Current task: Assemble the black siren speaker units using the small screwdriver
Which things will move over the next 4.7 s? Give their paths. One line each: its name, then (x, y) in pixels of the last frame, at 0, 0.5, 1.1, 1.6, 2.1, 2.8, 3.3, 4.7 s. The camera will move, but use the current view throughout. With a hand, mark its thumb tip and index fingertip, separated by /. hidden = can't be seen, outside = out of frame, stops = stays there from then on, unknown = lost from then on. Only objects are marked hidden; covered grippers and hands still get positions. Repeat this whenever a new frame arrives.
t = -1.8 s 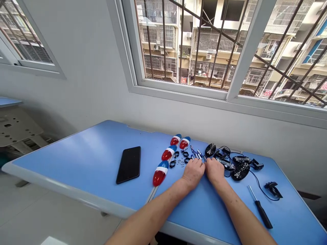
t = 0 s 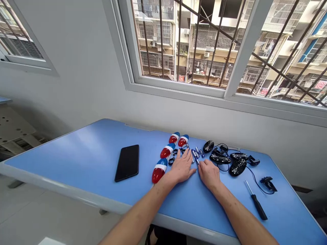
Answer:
blue and silver battery: (197, 162) (197, 162) (197, 161) (198, 161) (198, 161) (192, 156) stops
blue and silver battery: (188, 146) hidden hidden hidden (194, 152) stops
left hand: (196, 169)/(194, 155) (192, 164)/(192, 149) (191, 150)/(191, 149) (186, 147)/(187, 151) (187, 148)/(191, 151) (190, 186)/(195, 187) (196, 196)/(200, 195) unknown
right hand: (200, 165)/(200, 167) (197, 163)/(196, 164) (200, 164)/(199, 166) (201, 165)/(200, 166) (200, 163)/(200, 163) (193, 169)/(190, 161) (199, 167)/(192, 161) (198, 168)/(193, 165)

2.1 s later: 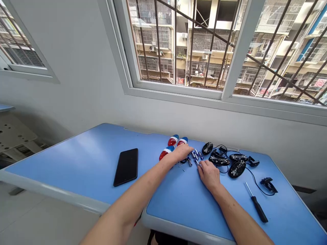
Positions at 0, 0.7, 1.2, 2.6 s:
blue and silver battery: (197, 163) (191, 158) stops
left hand: (186, 151)/(190, 153) (189, 189)/(194, 190) (196, 199)/(199, 198) unknown
right hand: (200, 166)/(199, 165) (192, 171)/(189, 164) (198, 169)/(191, 163) (197, 171)/(192, 168)

